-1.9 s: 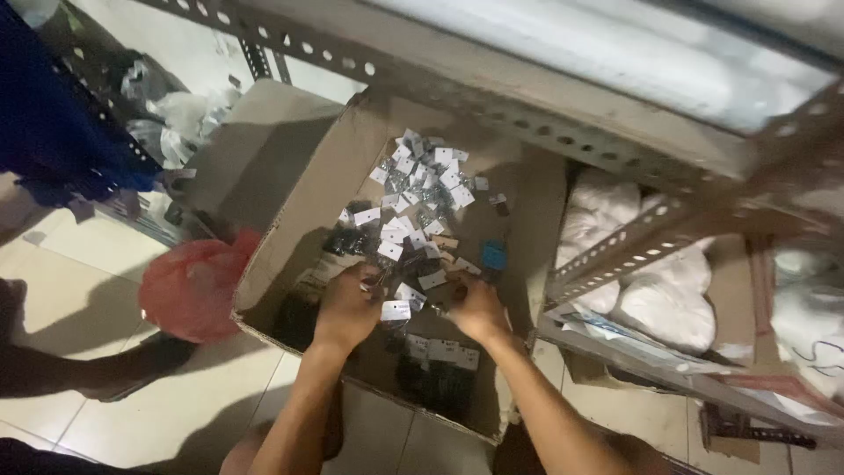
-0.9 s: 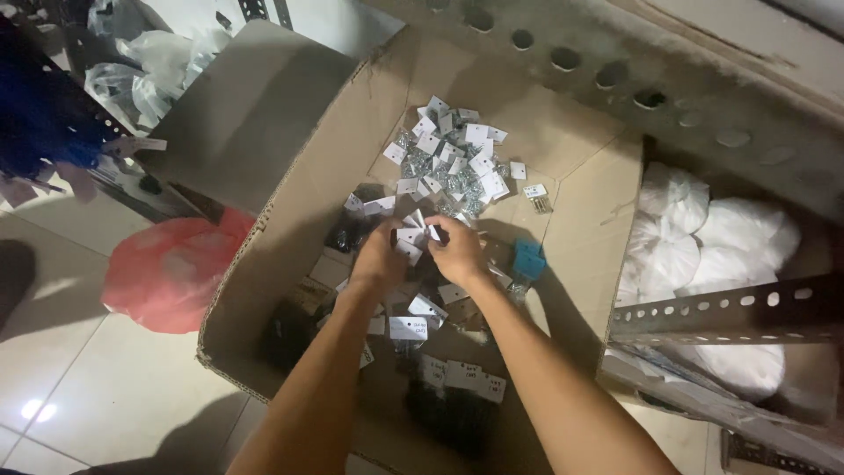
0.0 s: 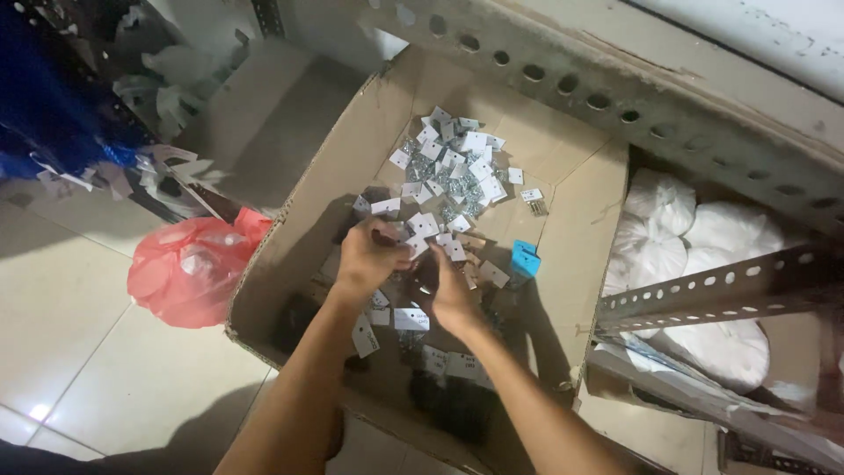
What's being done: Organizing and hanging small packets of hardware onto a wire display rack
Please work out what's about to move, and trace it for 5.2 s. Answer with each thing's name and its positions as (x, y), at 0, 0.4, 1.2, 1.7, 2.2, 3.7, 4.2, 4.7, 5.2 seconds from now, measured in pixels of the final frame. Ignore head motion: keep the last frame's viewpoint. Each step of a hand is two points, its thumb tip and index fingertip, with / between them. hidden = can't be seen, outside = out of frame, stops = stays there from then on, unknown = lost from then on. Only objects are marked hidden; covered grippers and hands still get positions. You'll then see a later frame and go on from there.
white-labeled packet of long screws: (413, 264) (423, 258) (422, 271) (416, 275) (366, 243) outside hidden hidden hidden
left hand: (413, 250)/(402, 238) (416, 251)/(408, 236) (423, 294)/(415, 277) (415, 288)/(413, 267) (370, 248)/(358, 233) outside unknown
right hand: (414, 292)/(429, 253) (438, 285)/(438, 269) (429, 256)/(430, 256) (438, 248)/(432, 259) (404, 267)/(410, 262) outside unknown

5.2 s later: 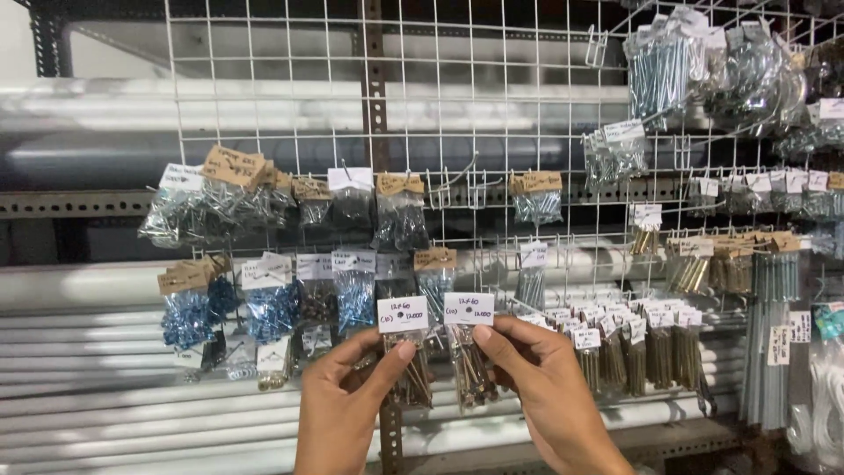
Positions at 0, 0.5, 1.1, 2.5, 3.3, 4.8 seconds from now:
white-labeled packet of long screws: (406, 350) (371, 349) (353, 349) (332, 376) (396, 359) (404, 378)
white-labeled packet of long screws: (471, 347) (473, 338) (471, 343) (408, 357) (510, 311) (525, 273)
left hand: (408, 345)/(396, 332) (370, 341)/(347, 330) (351, 342)/(329, 334) (328, 369)/(312, 360) (396, 357)/(398, 357) (404, 372)/(387, 357)
right hand: (480, 331)/(473, 345) (485, 321)/(474, 313) (480, 324)/(474, 315) (413, 342)/(405, 346) (518, 302)/(511, 293) (530, 262)/(528, 267)

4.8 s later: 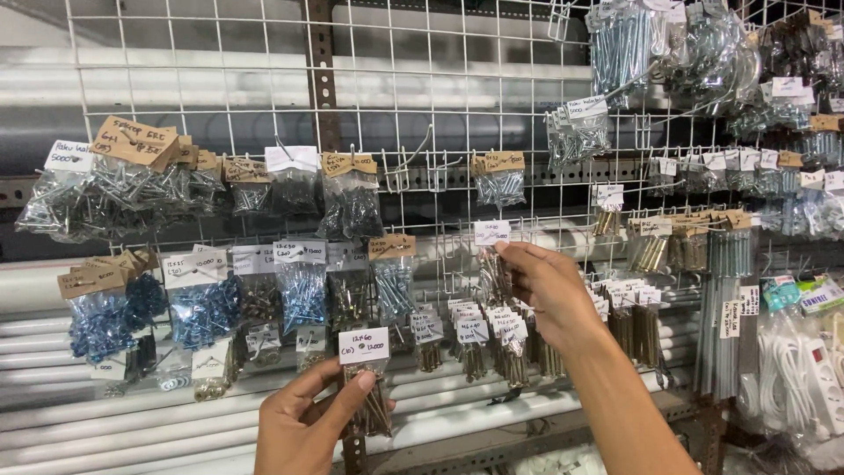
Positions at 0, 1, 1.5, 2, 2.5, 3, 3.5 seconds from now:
white-labeled packet of long screws: (367, 380) (367, 384) (365, 384) (368, 383) (382, 380) (451, 325) (471, 276)
white-labeled packet of long screws: (493, 261) (467, 241) (440, 254) (445, 260) (429, 256) stops
left hand: (365, 374)/(348, 358) (368, 382)/(365, 361) (367, 382)/(364, 360) (372, 380)/(372, 360) (383, 374)/(375, 356) (458, 319)/(460, 313) (459, 271)/(466, 273)
right hand: (498, 250)/(496, 254) (471, 229)/(465, 215) (441, 243)/(435, 229) (460, 251)/(444, 223) (437, 244)/(431, 225) (480, 279)/(466, 272) (481, 247)/(477, 232)

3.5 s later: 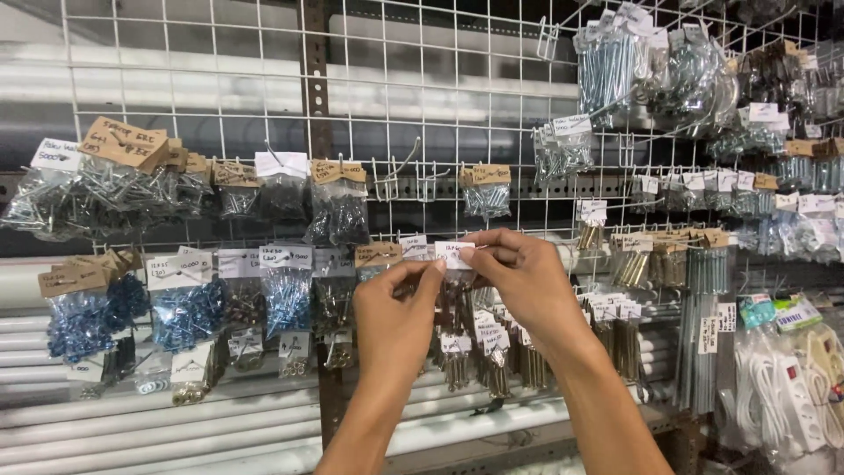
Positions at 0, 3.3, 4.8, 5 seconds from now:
left hand: (441, 277)/(448, 279) outside outside outside
right hand: (463, 254)/(461, 240) outside outside outside

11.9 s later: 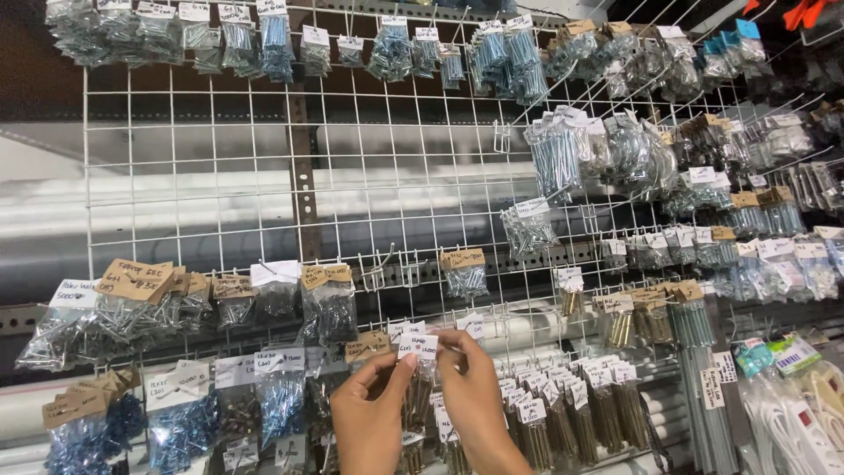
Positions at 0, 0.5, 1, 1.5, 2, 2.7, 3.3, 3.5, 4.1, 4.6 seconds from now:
white-labeled packet of long screws: (418, 376) (426, 362) (425, 359) (423, 361) (417, 359) (414, 348) (406, 356) (406, 356) hidden hidden
left hand: (413, 359)/(410, 353) (413, 341)/(417, 336) (408, 338)/(411, 343) (409, 341)/(410, 343) (405, 354)/(408, 354) (450, 429)/(416, 354) (439, 421)/(421, 369) (372, 446)/(377, 418) outside outside
right hand: (441, 357)/(429, 337) (443, 334)/(438, 343) (440, 329)/(435, 327) (436, 333)/(432, 331) (423, 337)/(420, 332) (427, 337)/(423, 340) (432, 350)/(426, 342) (432, 392)/(426, 388) outside outside

